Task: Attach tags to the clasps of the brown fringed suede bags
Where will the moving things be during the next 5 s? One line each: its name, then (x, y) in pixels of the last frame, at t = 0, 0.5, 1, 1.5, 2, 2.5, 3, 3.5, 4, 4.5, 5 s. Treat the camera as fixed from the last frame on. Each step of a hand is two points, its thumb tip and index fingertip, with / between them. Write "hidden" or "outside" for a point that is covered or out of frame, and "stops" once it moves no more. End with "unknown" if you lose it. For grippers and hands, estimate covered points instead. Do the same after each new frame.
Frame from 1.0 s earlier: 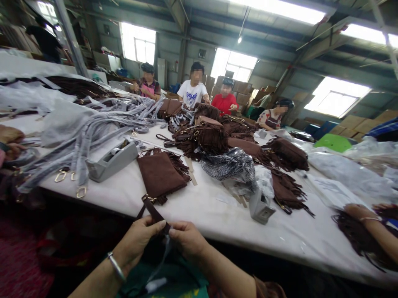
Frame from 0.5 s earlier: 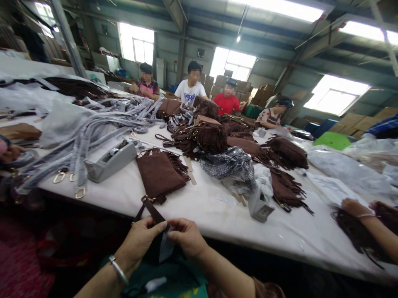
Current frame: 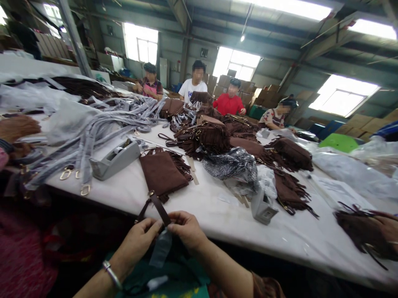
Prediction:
translucent plastic strap sleeve: (162, 248) (163, 247) (158, 248) (154, 230) (158, 243) (150, 242) (158, 242) (157, 236) (158, 243) (155, 243) (156, 253)
left hand: (165, 222)/(165, 229) (164, 230)/(165, 230) (163, 231)/(162, 228) (157, 228)/(153, 218) (155, 226)/(153, 224) (157, 224)/(152, 223) (157, 223)/(154, 220) (161, 218)/(158, 219) (162, 218)/(158, 221) (156, 220)/(152, 224) (163, 221)/(161, 226)
right hand: (166, 230)/(166, 218) (161, 228)/(157, 219) (151, 220)/(156, 223) (161, 214)/(162, 217) (158, 221)/(158, 225) (158, 222)/(160, 228) (159, 218)/(164, 226) (161, 228)/(156, 225) (162, 226)/(159, 228) (159, 226)/(157, 229) (168, 223)/(165, 239)

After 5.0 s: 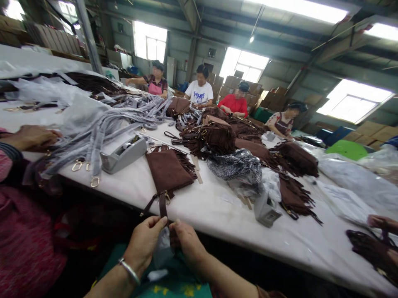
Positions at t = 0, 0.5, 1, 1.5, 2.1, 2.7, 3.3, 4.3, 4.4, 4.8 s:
translucent plastic strap sleeve: (163, 244) (169, 245) (169, 241) (175, 242) (172, 248) (178, 243) (175, 236) (158, 230) (159, 231) (160, 227)
left hand: (170, 215)/(168, 220) (171, 214)/(168, 215) (170, 214)/(168, 219) (172, 206)/(168, 211) (165, 208)/(164, 208) (166, 219)/(168, 219) (158, 213)/(161, 216) (159, 206)/(163, 208) (160, 206)/(161, 207) (161, 208)/(164, 205)
right hand: (175, 217)/(171, 232) (167, 231)/(167, 239) (165, 228)/(164, 230) (168, 216)/(166, 221) (173, 227)/(170, 227) (170, 209)/(168, 211) (166, 207)/(165, 209) (165, 211)/(161, 209) (166, 208)/(164, 207) (164, 207)/(162, 207)

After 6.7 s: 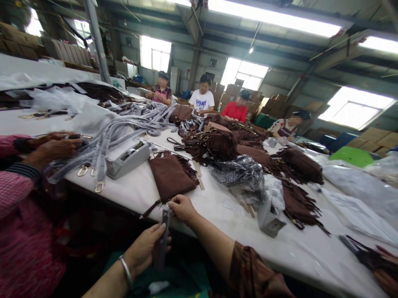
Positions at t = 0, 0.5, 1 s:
translucent plastic strap sleeve: (162, 240) (145, 239) (167, 232)
left hand: (168, 224)/(168, 228) (154, 226)/(156, 228) (172, 239)/(166, 248)
right hand: (169, 204)/(170, 205) (167, 202)/(171, 202) (179, 199)/(180, 201)

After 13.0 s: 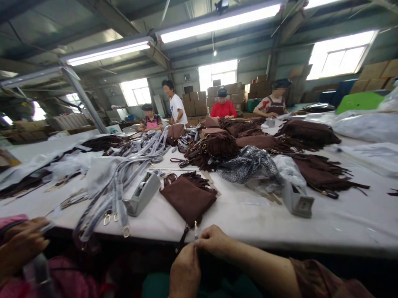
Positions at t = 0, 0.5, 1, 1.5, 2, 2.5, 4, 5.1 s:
translucent plastic strap sleeve: (196, 243) (192, 239) (193, 244) (193, 255) (192, 245) (202, 249) hidden (214, 249)
small clear plastic strip: hidden hidden hidden hidden hidden hidden (250, 199) (218, 241)
left hand: (198, 249)/(200, 250) (194, 253)/(195, 245) (196, 241)/(197, 252) (195, 245)/(195, 251) (195, 247)/(193, 258) (204, 244)/(208, 262) (213, 221)/(216, 221) (215, 226)/(216, 229)
right hand: (197, 245)/(201, 250) (197, 245)/(199, 250) (200, 245)/(197, 249) (193, 242)/(195, 243) (194, 241)/(193, 246) (197, 245)/(198, 249) (259, 199)/(256, 200) (217, 232)/(213, 231)

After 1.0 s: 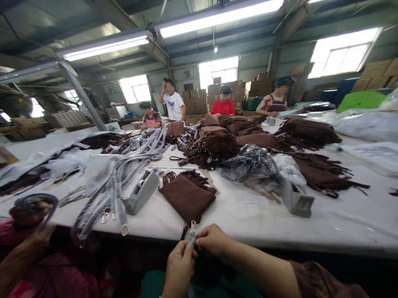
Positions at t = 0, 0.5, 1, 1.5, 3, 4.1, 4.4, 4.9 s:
translucent plastic strap sleeve: (192, 243) (191, 254) (190, 245) (201, 249) hidden (213, 249) (214, 251) (214, 258)
small clear plastic strip: hidden hidden hidden hidden (250, 198) (217, 240) (217, 241) (226, 260)
left hand: (195, 241)/(195, 251) (194, 244)/(194, 250) (193, 246)/(192, 257) (202, 244)/(206, 261) (212, 220)/(215, 220) (214, 226)/(215, 228) (213, 227)/(214, 233) (207, 228)/(210, 229)
right hand: (198, 245)/(196, 249) (192, 242)/(193, 243) (193, 240)/(192, 245) (195, 244)/(197, 248) (259, 198)/(255, 199) (216, 231)/(212, 230) (214, 226)/(214, 230) (221, 243)/(224, 246)

